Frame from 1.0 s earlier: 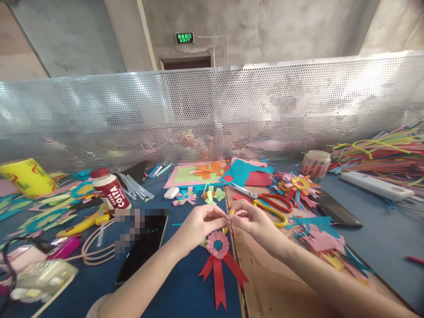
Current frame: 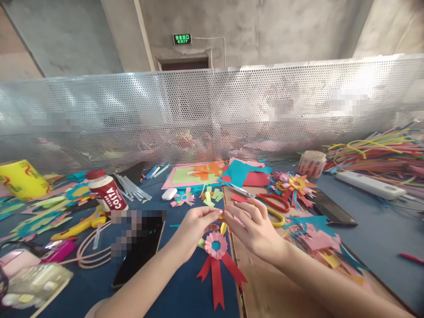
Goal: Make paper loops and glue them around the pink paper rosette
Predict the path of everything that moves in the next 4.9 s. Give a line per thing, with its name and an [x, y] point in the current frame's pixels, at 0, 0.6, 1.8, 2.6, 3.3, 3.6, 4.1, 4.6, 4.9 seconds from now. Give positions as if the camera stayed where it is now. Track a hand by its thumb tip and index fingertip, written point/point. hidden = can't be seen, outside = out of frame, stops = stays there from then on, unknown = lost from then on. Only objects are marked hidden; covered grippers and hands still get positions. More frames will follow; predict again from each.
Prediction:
yellow paper loop: [223, 215] [228, 217] [229, 224] [229, 221] [228, 218] [226, 219] [227, 220] [225, 213] [227, 215]
left hand: [222, 211]/[227, 214] [226, 216]/[229, 220] [224, 226]/[226, 228] [223, 222]/[226, 225] [223, 220]/[225, 223] [222, 219]/[226, 222] [222, 218]/[223, 223] [224, 217]/[225, 212] [223, 216]/[224, 216]
right hand: [231, 221]/[223, 216] [233, 222]/[228, 222] [228, 226]/[230, 224] [228, 225]/[225, 223] [226, 221]/[225, 223] [227, 222]/[226, 225] [228, 223]/[223, 219] [231, 216]/[227, 214] [230, 218]/[228, 215]

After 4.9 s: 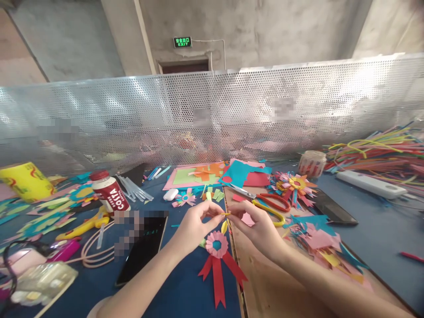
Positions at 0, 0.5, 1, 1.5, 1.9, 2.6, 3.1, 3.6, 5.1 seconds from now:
yellow paper loop: [227, 215] [227, 216] [227, 216] [226, 216] [225, 213] [221, 208] [226, 216] [227, 217] [228, 222]
left hand: [224, 215]/[225, 216] [222, 217]/[224, 218] [223, 217]/[224, 218] [222, 216]/[222, 217] [223, 213]/[224, 213] [221, 210]/[220, 215] [223, 215]/[224, 221] [225, 217]/[224, 224] [226, 222]/[223, 228]
right hand: [230, 217]/[228, 214] [231, 218]/[229, 220] [231, 218]/[229, 220] [232, 217]/[227, 216] [230, 212]/[229, 221] [237, 211]/[231, 208] [229, 216]/[226, 217] [229, 220]/[227, 220] [230, 224]/[230, 224]

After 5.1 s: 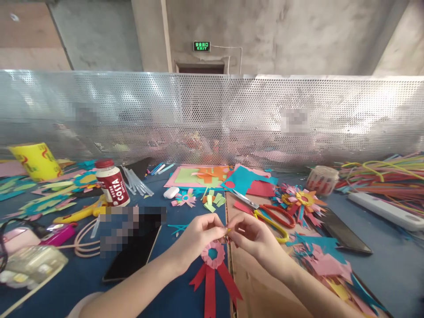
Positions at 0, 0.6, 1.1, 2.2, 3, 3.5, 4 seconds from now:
yellow paper loop: [228, 231] [227, 234] [224, 235] [221, 235] [224, 237] stops
left hand: [226, 229]/[222, 236] [225, 232]/[224, 239] [225, 229]/[223, 241] [226, 237]/[228, 243] [223, 239]/[231, 243] [226, 239]/[230, 240] [226, 239]/[226, 239]
right hand: [230, 233]/[230, 233] [233, 237]/[231, 237] [235, 243]/[227, 242] [232, 241]/[232, 244] [235, 237]/[234, 240] [238, 234]/[234, 237] [236, 239]/[234, 241]

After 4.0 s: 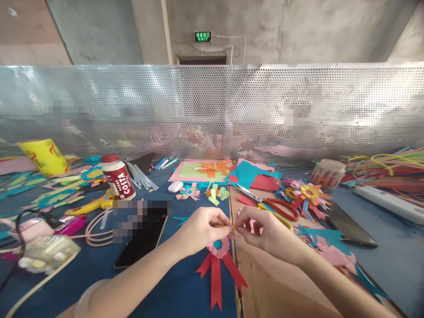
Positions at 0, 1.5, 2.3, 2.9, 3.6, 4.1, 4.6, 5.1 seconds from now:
yellow paper loop: [231, 228] [235, 232] [233, 229] [239, 232] [236, 224] [231, 221] [231, 214] [234, 216]
left hand: [230, 230]/[231, 231] [235, 234]/[233, 234] [235, 232]/[239, 232] [232, 232]/[239, 236] [230, 226]/[233, 228] [231, 222]/[231, 222] [234, 217]/[238, 214] [236, 216]/[239, 218]
right hand: [240, 230]/[238, 232] [241, 234]/[241, 241] [244, 232]/[248, 238] [242, 232]/[246, 238] [245, 232]/[238, 227] [240, 224]/[238, 229] [244, 219]/[237, 216] [243, 219]/[237, 221]

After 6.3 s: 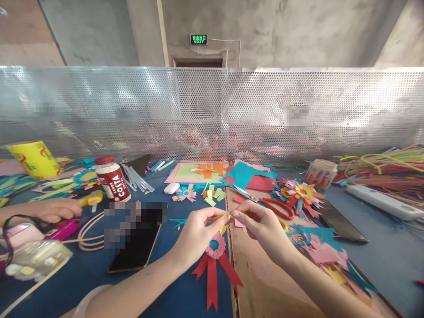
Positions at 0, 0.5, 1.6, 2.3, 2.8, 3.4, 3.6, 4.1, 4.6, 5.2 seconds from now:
yellow paper loop: [227, 216] [232, 217] [230, 220] [230, 219] [230, 230] [228, 221] [227, 223] [226, 224] [233, 224] [229, 229]
left hand: [230, 216]/[235, 214] [232, 217]/[241, 215] [225, 220]/[230, 222] [228, 219]/[231, 221] [231, 233]/[231, 233] [229, 223]/[228, 220] [228, 222]/[227, 221] [225, 218]/[226, 223] [214, 223]/[230, 220] [204, 224]/[227, 225]
right hand: [235, 211]/[233, 220] [244, 215]/[234, 214] [241, 220]/[236, 221] [243, 223]/[234, 222] [246, 230]/[232, 228] [231, 217]/[235, 224] [232, 216]/[234, 222] [231, 215]/[234, 225] [239, 216]/[242, 224] [235, 224]/[241, 235]

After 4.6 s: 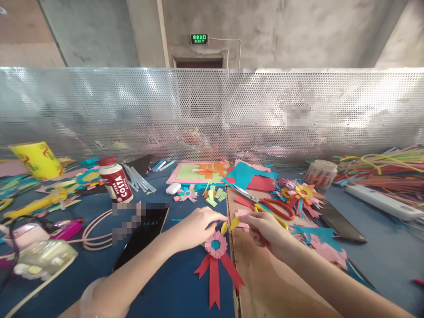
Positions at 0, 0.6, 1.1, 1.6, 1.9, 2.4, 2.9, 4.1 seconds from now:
yellow paper loop: [235, 223] [231, 229] [229, 231] [229, 232] [229, 232] [228, 232] [230, 234] [232, 236]
left hand: [216, 223]/[232, 220] [206, 224]/[228, 224] [206, 224]/[225, 223] [204, 224]/[224, 222] [206, 227]/[224, 226] [205, 225]/[224, 225] [203, 224]/[223, 224] [202, 221]/[222, 221]
right hand: [240, 216]/[243, 224] [236, 224]/[242, 235] [234, 227]/[237, 236] [237, 229]/[238, 238] [239, 228]/[233, 223] [231, 225]/[233, 229] [233, 224]/[238, 232] [238, 225]/[239, 238]

